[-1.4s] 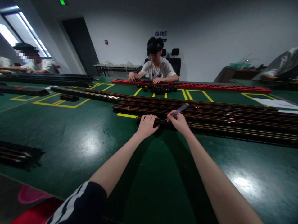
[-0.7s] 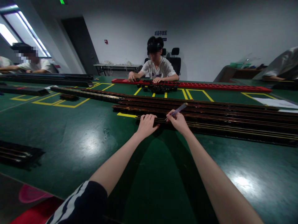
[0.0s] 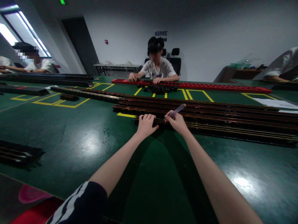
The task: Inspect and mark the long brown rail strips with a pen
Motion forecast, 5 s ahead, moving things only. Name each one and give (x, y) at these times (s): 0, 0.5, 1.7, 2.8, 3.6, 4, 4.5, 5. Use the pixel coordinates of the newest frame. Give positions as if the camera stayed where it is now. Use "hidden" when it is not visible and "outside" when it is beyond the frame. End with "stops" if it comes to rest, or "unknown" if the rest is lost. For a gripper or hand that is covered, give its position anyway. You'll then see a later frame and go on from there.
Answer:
long brown rail strip: (208, 129) (208, 129) (206, 129) (202, 129) (202, 129) stops

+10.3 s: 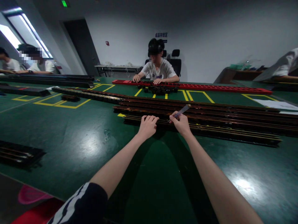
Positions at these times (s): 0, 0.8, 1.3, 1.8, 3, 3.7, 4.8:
long brown rail strip: (194, 129) (192, 129) (192, 128) (192, 129) (191, 128) (190, 128) (185, 127)

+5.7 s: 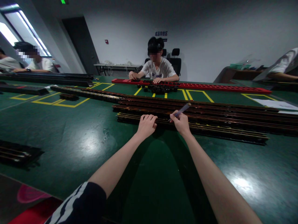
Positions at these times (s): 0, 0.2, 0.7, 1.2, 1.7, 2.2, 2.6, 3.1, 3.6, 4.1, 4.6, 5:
long brown rail strip: (184, 126) (184, 126) (184, 126) (182, 126) (180, 125) (180, 125) (180, 125) (180, 125) (179, 125) (176, 124) stops

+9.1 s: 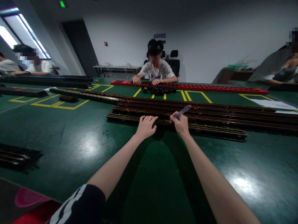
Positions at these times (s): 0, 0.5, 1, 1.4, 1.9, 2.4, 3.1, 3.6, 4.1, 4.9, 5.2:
long brown rail strip: (169, 124) (169, 124) (168, 124) (168, 124) (166, 124) (166, 124) (166, 124) (167, 124) (166, 124) (161, 123) (161, 123)

